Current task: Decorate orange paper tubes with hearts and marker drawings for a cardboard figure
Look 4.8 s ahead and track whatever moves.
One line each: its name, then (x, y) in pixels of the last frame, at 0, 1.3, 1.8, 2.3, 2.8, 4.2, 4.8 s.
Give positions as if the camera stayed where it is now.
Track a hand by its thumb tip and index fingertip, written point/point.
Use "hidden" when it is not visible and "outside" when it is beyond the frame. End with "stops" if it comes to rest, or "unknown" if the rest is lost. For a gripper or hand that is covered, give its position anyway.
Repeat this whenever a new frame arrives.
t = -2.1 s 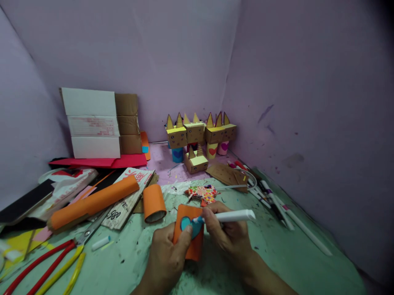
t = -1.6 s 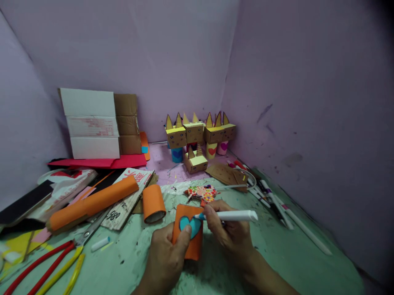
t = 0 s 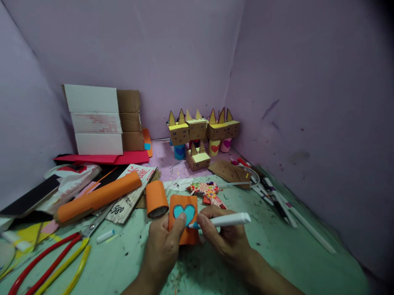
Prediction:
white marker with blue tip: (222, 221) (223, 218) (232, 211) (233, 214) (232, 215) (221, 228) (231, 215)
left hand: (185, 211)/(185, 227) (185, 212)/(185, 230) (187, 213)/(187, 232) (186, 215)/(187, 232) (185, 213)/(186, 230) (184, 214)/(181, 234) (186, 213)/(190, 227)
right hand: (199, 217)/(196, 230) (202, 212)/(200, 225) (210, 204)/(208, 215) (209, 205)/(207, 214) (210, 205)/(208, 216) (198, 220)/(197, 236) (208, 206)/(206, 218)

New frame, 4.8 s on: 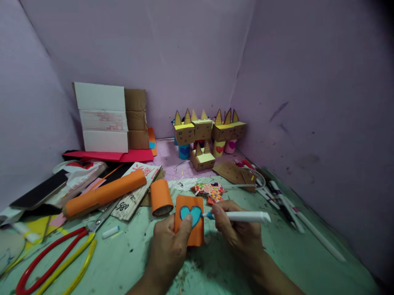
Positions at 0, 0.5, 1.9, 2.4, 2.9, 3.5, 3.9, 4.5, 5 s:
orange paper tube with heart drawing: (190, 220) (189, 220) (195, 211) (189, 219) stops
white marker with blue tip: (238, 216) (252, 214) (229, 221) (239, 206) (226, 222) (222, 228) (222, 228) (222, 225) (227, 220)
blue paper heart: (191, 216) (190, 215) (197, 210) (192, 219) (197, 223) stops
left hand: (191, 212)/(195, 227) (190, 211)/(191, 229) (201, 220)/(194, 209) (191, 222)/(189, 215) (195, 227)/(196, 217) (194, 225)/(195, 216) stops
right hand: (214, 206)/(212, 219) (226, 203)/(221, 212) (202, 211)/(212, 205) (218, 196)/(221, 189) (203, 223)/(201, 222) (199, 228)/(194, 228) (200, 228)/(192, 227) (201, 225)/(194, 225) (204, 220)/(200, 220)

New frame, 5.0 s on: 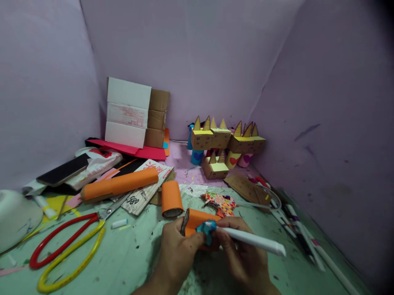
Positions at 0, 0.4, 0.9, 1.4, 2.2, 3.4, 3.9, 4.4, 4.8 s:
orange paper tube with heart drawing: (202, 225) (203, 226) (202, 226) (203, 223) (210, 233) (210, 220) (223, 260) (212, 251) (135, 176)
white marker with blue tip: (244, 237) (249, 234) (269, 229) (237, 223) (245, 220) (260, 214) (264, 231) (274, 252) (200, 217)
blue paper heart: (206, 230) (206, 231) (204, 228) (200, 221) (181, 217) (181, 217) (181, 217) (181, 217) (180, 220)
plain short orange paper tube: (172, 199) (172, 199) (172, 199) (172, 199) (164, 192) (166, 195) stops
left hand: (207, 233)/(208, 227) (205, 233)/(207, 226) (204, 230)/(204, 224) (205, 224)/(200, 214) (185, 205)/(187, 202) (198, 217)/(208, 213) outside/(235, 246) outside/(220, 249) (134, 178)/(143, 166)
right hand: (218, 231)/(213, 230) (224, 225)/(218, 227) (241, 214)/(237, 212) (220, 221)/(215, 204) (228, 218)/(220, 202) (243, 208)/(238, 195) (240, 232)/(233, 214) (249, 252)/(243, 226) (193, 221)/(192, 206)

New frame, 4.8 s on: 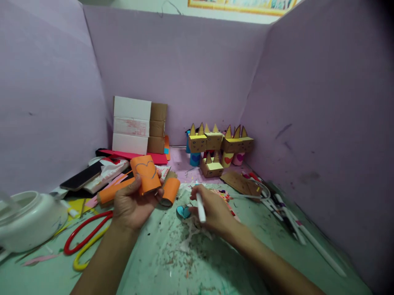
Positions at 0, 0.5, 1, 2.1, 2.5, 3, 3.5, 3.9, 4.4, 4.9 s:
orange paper tube with heart drawing: (146, 175) (159, 180) (200, 211) (208, 223) (210, 221) (210, 223) (204, 217) (207, 220) (208, 222) (199, 214)
white marker with blue tip: (200, 206) (209, 202) (266, 187) (236, 212) (236, 209) (234, 216) (242, 199) (229, 199) (230, 203) (256, 193)
blue paper heart: (183, 212) (199, 200) hidden (273, 208) stops
left hand: (145, 176)/(151, 167) (158, 184)/(161, 170) (201, 210)/(202, 207) (212, 219)/(217, 216) (212, 233)/(217, 217) (222, 236)/(217, 228) (216, 229)/(214, 219) (214, 234)/(217, 218) (222, 244)/(220, 228) (214, 233)/(211, 218)
right hand: (194, 211)/(192, 199) (206, 204)/(202, 192) (248, 182)/(254, 182) (211, 210)/(223, 202) (213, 207)/(223, 201) (210, 209)/(220, 205) (221, 191)/(229, 190) (220, 202)/(218, 194) (218, 203)/(217, 197) (249, 182)/(232, 183)

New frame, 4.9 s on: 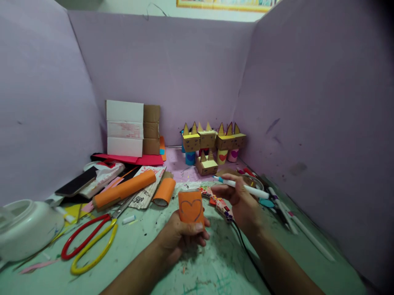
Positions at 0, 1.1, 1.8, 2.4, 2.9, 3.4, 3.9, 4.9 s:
white marker with blue tip: (244, 188) (218, 216) (215, 216) (218, 214) (221, 214) (219, 215) (220, 215) (222, 212)
left hand: (206, 229)/(204, 214) (203, 232)/(204, 218) (204, 231)/(204, 219) (205, 230)/(204, 221) (204, 231)/(202, 226) (205, 230)/(204, 224) (204, 231)/(203, 226) (205, 231)/(201, 226)
right hand: (237, 178)/(223, 179) (200, 213)/(196, 211) (199, 212)/(194, 212) (201, 213)/(196, 213) (203, 212)/(198, 212) (202, 213)/(195, 213) (203, 212)/(197, 213) (204, 209)/(199, 208)

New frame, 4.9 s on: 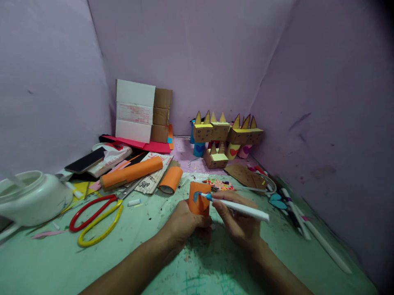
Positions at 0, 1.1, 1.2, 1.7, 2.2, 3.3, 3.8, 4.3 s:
right hand: (216, 201)/(210, 200) (215, 201)/(211, 199) (216, 201)/(211, 199) (216, 201)/(212, 200) (215, 203)/(209, 201) (214, 204)/(208, 204) (213, 207)/(208, 208) (213, 207)/(208, 208)

